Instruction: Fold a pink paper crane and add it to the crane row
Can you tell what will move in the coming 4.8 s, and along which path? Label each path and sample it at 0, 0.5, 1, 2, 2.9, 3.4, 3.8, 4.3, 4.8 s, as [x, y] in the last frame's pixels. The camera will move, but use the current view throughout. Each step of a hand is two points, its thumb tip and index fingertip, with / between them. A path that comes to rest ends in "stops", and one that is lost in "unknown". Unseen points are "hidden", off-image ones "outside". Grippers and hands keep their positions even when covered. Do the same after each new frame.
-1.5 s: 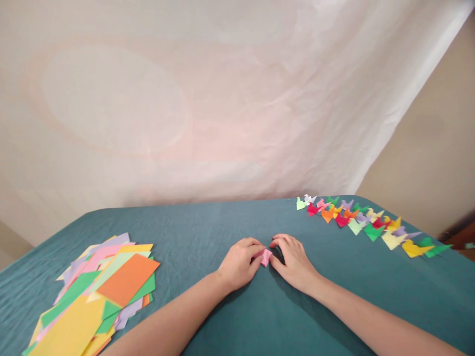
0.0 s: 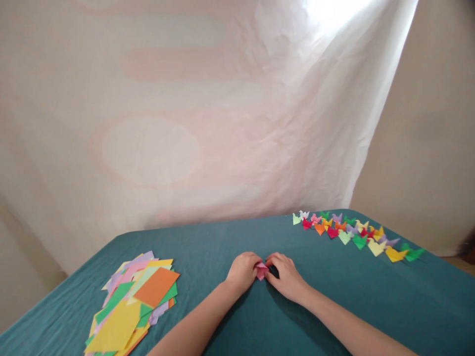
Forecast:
left hand: [258, 266]/[265, 267] [256, 270]/[263, 263] [257, 270]/[263, 266] [259, 268]/[260, 256] [259, 263]/[263, 261] stops

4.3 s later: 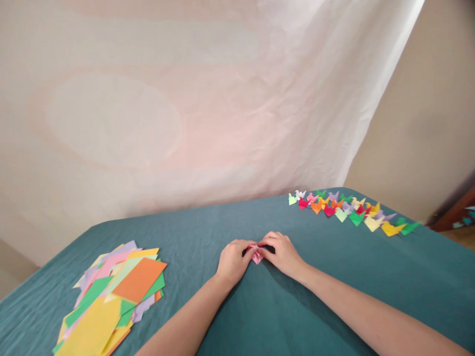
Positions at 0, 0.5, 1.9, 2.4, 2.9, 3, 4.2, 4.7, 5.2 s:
left hand: [255, 248]/[259, 247] [254, 248]/[260, 247] [259, 255]/[260, 247] [259, 255]/[261, 248] [259, 257]/[260, 250] [259, 257]/[260, 251] [259, 251]/[261, 258] stops

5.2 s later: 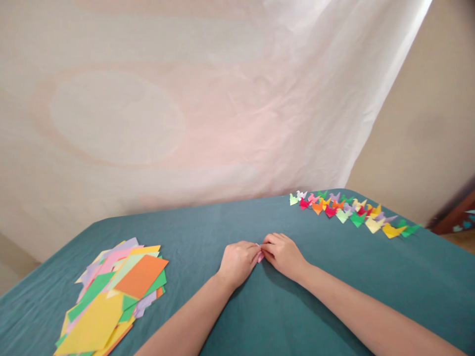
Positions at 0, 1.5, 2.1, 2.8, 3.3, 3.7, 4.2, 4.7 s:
left hand: [262, 254]/[261, 256] [262, 254]/[264, 254] [263, 255]/[262, 258] [253, 257]/[263, 257] stops

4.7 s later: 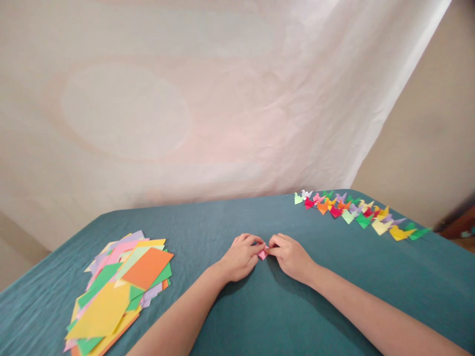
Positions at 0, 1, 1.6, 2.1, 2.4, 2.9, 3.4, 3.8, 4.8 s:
left hand: [259, 254]/[266, 259] [263, 255]/[269, 255] [265, 257]/[268, 250] [265, 259]/[269, 250] [268, 265]/[269, 250] [270, 269]/[269, 252] [270, 270]/[268, 251] [261, 261]/[262, 237] [251, 247]/[257, 246]
right hand: [271, 250]/[265, 256] [269, 254]/[261, 257] [270, 250]/[262, 253] [274, 247]/[268, 249] [273, 249]/[266, 251] [266, 262]/[262, 261] [276, 251]/[263, 251] [273, 250]/[262, 246] [260, 245]/[254, 246]

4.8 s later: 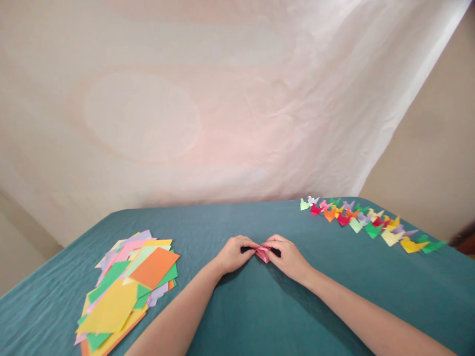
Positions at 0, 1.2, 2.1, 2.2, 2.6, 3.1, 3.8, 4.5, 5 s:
left hand: [256, 251]/[263, 251] [260, 253]/[263, 250] [260, 256]/[263, 252] [260, 255]/[263, 251] [262, 255]/[263, 251] [265, 254]/[265, 249] stops

